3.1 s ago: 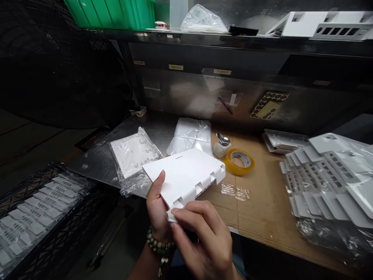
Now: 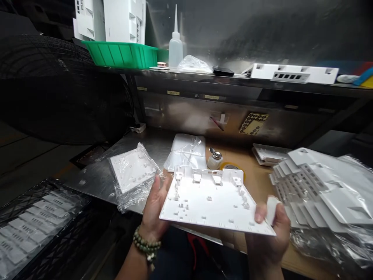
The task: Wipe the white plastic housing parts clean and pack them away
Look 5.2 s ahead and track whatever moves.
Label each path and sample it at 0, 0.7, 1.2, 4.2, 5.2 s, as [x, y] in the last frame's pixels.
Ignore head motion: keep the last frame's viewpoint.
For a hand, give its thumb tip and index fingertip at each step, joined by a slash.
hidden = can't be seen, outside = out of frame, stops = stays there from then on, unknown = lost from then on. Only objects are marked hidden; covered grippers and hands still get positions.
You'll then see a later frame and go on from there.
white plastic housing panel: [213, 202] [191, 187] [187, 190] [172, 215] [190, 192]
small white wiping cloth: [272, 208] [172, 229] [177, 227] [236, 177] [200, 188]
left hand: [159, 178]/[179, 172] [184, 186]/[176, 167] [182, 190]/[169, 168] [149, 226]/[141, 190] [189, 208]/[183, 184]
right hand: [276, 202]/[264, 214] [180, 233]/[174, 227] [182, 231]/[176, 225] [236, 180]/[233, 178] [211, 194]/[209, 188]

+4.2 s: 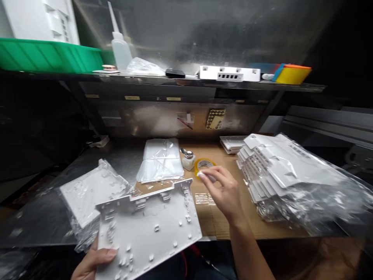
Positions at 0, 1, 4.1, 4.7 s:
white plastic housing panel: [149, 232] [156, 204] outside outside
small white wiping cloth: [202, 174] [157, 200] hidden hidden
left hand: [117, 258]/[106, 217] [157, 222]/[147, 197] outside outside
right hand: [202, 177]/[199, 176] [171, 203]/[164, 198] unknown

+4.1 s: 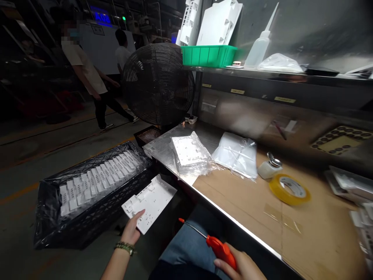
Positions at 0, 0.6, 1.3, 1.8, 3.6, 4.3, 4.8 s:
white plastic housing panel: [150, 202] [195, 211] [326, 254] [336, 264] [252, 204] [242, 192] [246, 192]
single clear plastic bag: hidden hidden [244, 151] [243, 154] [246, 159] [248, 160] [254, 161]
left hand: [145, 210]/[143, 205] [176, 188]/[177, 184] [241, 168]/[239, 166] [243, 164]/[238, 160] [257, 174]/[256, 171] [254, 165]/[247, 163] [252, 164]/[246, 166]

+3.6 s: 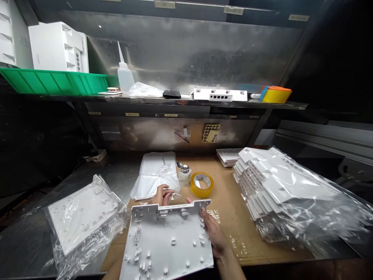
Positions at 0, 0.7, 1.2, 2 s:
white plastic housing panel: [169, 238] [156, 232] [164, 225] [199, 224]
single clear plastic bag: [162, 179] [163, 180] [168, 178] [170, 176]
left hand: [172, 192]/[173, 187] [166, 185]/[161, 186] [164, 185]/[161, 189] [171, 190]/[179, 174]
right hand: [202, 206]/[187, 201] [191, 198]/[178, 195] [192, 194]/[182, 197] [217, 255]/[213, 233]

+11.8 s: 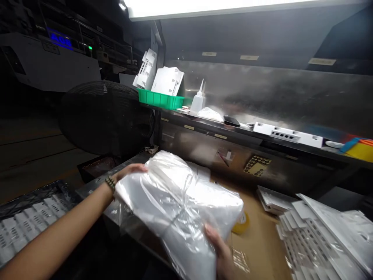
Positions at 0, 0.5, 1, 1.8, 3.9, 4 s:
tied bundle of clear plastic bags: [178, 210] [184, 155] [184, 166] [182, 169] stops
right hand: [208, 229]/[199, 223] [201, 151]/[200, 154] [198, 154]/[201, 151] [145, 243]/[143, 228] unknown

